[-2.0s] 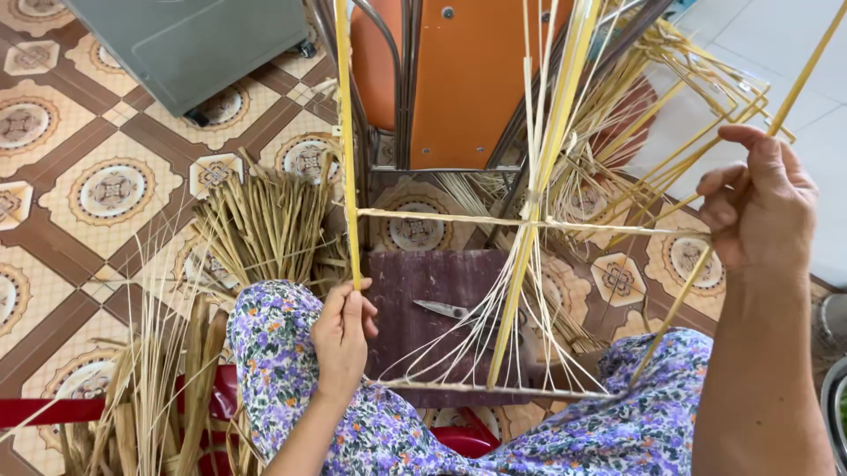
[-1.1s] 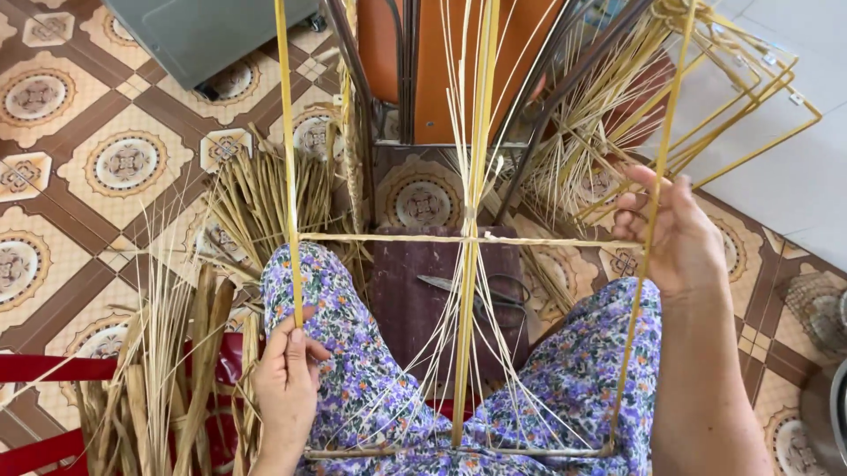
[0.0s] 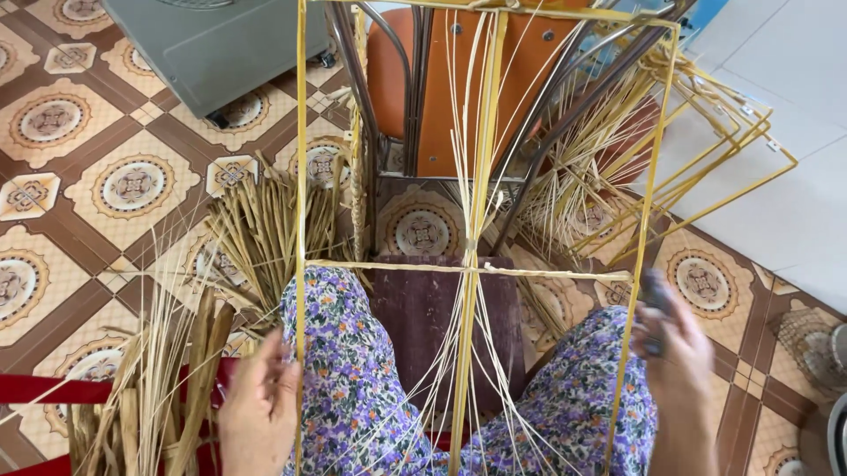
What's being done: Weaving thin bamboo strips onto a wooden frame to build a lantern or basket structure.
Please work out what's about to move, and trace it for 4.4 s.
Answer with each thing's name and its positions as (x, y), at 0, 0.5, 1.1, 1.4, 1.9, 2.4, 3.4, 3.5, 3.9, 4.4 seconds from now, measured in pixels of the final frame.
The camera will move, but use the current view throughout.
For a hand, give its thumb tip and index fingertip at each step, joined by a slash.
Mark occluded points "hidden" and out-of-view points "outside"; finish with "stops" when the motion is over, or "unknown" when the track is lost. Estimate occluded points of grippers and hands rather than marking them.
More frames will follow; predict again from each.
black-handled scissors: (654, 315) (513, 359) (497, 335) (492, 335) (502, 348) (496, 342) (647, 373) (639, 374) (634, 374) (647, 391)
left hand: (298, 373)/(286, 334) (455, 248)/(455, 234) (465, 252)/(460, 243) (464, 252)/(460, 243) (468, 251)/(463, 246) (469, 250)/(458, 250) (447, 217)/(441, 217) (451, 223)/(444, 211) (467, 251)/(466, 241) (429, 233)/(433, 233)
right hand: (657, 313)/(662, 283) (541, 378)/(504, 344) (522, 352)/(494, 329) (504, 356)/(491, 329) (516, 372)/(503, 343) (511, 360)/(493, 335) (622, 373)/(648, 349) (608, 373)/(628, 349) (597, 371)/(625, 348) (606, 379)/(628, 352)

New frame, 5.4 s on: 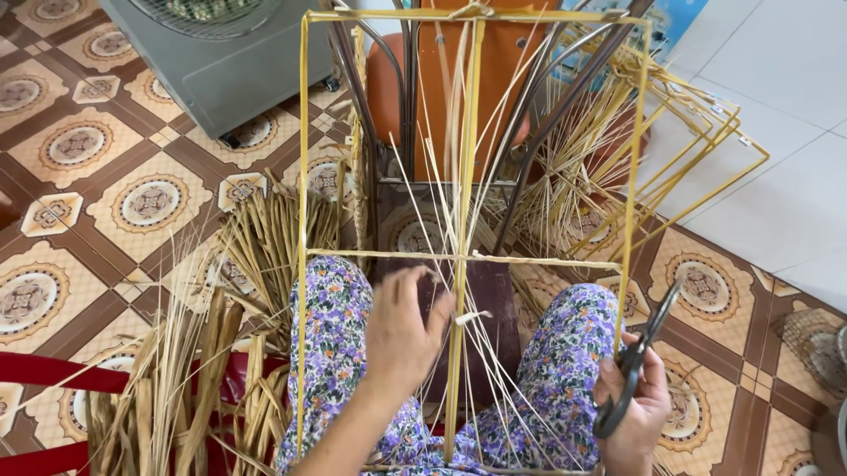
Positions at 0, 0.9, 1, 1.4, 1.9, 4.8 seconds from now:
yellow rectangular frame with thin strips attached: (461, 258) (363, 23) outside (364, 243) (472, 254) (441, 270)
black-handled scissors: (633, 360) outside outside (637, 355) (632, 365) (610, 319)
left hand: (448, 296)/(426, 290) (370, 60)/(426, 137) (271, 101)/(330, 182) (418, 371)/(419, 419) (441, 368)/(476, 356) outside
right hand: (604, 363)/(625, 339) (845, 424)/outside (779, 413)/(816, 369) (609, 372)/(621, 324) (602, 367)/(630, 344) (597, 349)/(605, 337)

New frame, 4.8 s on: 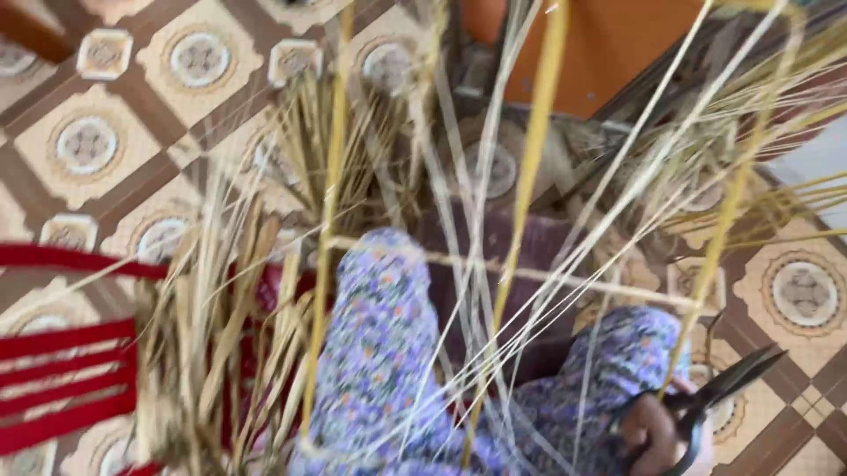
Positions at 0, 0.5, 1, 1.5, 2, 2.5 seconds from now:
yellow rectangular frame with thin strips attached: (510, 270) (548, 278) (521, 285) (518, 283) (518, 283) (512, 289)
black-handled scissors: (691, 407) (695, 461) (678, 462) stops
bunch of thin pale bamboo strips: (212, 264) (212, 264) (199, 318) (172, 320) (94, 251) (191, 265)
left hand: (287, 453)/(298, 439) (296, 433)/(304, 407) (222, 336)/(198, 322) (177, 341)/(175, 339) (85, 234)/(117, 238) (186, 270)/(181, 266)
right hand: (659, 434)/(675, 423) (666, 439)/(702, 432) (641, 436)/(669, 439) (640, 430)/(668, 436) (638, 434)/(666, 437) (635, 436)/(662, 437)

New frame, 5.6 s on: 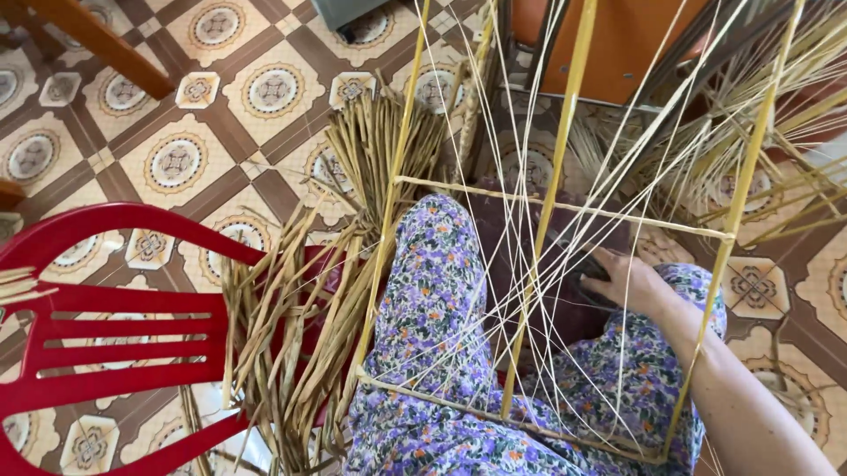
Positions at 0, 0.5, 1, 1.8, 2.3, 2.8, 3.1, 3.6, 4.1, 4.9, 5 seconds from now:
flat dried tan fiber strand: hidden hidden hidden hidden hidden hidden hidden (328, 292) (277, 302) (487, 402) (465, 381)
left hand: (6, 363)/(23, 353) (24, 385)/(33, 372) unknown
right hand: (585, 283)/(586, 242) (600, 265)/(594, 242) (788, 276)/(783, 268) (546, 332)/(590, 284) (598, 327)/(612, 296) (587, 296)/(593, 264) (619, 364)/(622, 334) (499, 388)/(484, 355) (518, 383)/(505, 356) (557, 342)/(543, 317) (545, 376)/(536, 361)

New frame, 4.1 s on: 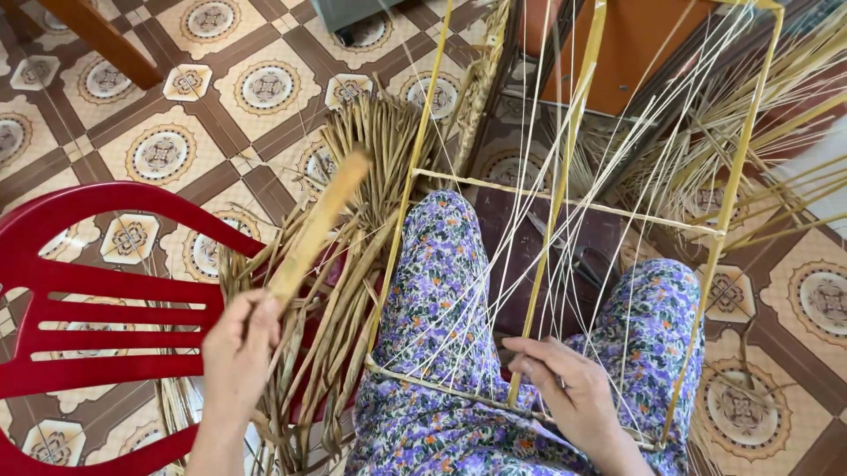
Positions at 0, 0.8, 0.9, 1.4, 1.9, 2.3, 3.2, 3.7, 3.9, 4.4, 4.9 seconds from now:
flat dried tan fiber strand: (285, 284) (501, 377) (474, 360) (501, 398) (534, 351) (554, 370) (625, 385) (606, 403) (593, 398) (550, 382) (543, 394)
left hand: (275, 304)/(287, 300) (484, 390)/(507, 396) (480, 400)/(516, 376) (496, 402)/(483, 399) (486, 372)/(503, 358) (496, 379)/(506, 375) (389, 304)/(374, 275) (391, 316)/(394, 310) (368, 342)/(376, 341) (385, 374)/(393, 369) (362, 346)/(377, 346)
right hand: (524, 363)/(511, 338) (564, 321)/(554, 296) (547, 358)/(538, 345) (522, 409)/(546, 412) (654, 339)/(632, 345) (679, 341)/(661, 337) (709, 343)/(684, 338) (724, 366)/(704, 355) unknown

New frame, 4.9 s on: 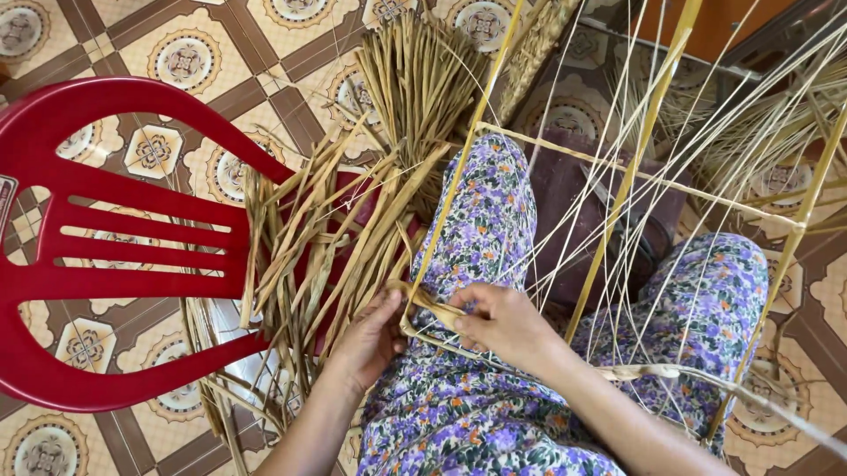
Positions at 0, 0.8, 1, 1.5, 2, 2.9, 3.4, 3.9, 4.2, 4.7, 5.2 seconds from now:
yellow rectangular frame with thin strips attached: (631, 172) (631, 175) (629, 173) (642, 175) (650, 176) (647, 168) (590, 234) (551, 280) (657, 187) (654, 171) (662, 176)
flat dried tan fiber strand: (582, 368) (553, 378) (550, 382) (546, 388) (547, 393) (544, 390) (541, 397) (538, 405) (536, 409) (542, 388) (528, 387)
left hand: (391, 293)/(406, 294) (371, 299)/(385, 298) (351, 312)/(365, 305) (443, 345)/(460, 315) (431, 343)/(450, 329) (431, 333)/(434, 317) unknown
right hand: (459, 324)/(457, 313) (437, 349)/(449, 333) (448, 369)/(440, 343) (556, 390)/(542, 364) (567, 411)/(557, 392) (778, 347)/(808, 333) unknown

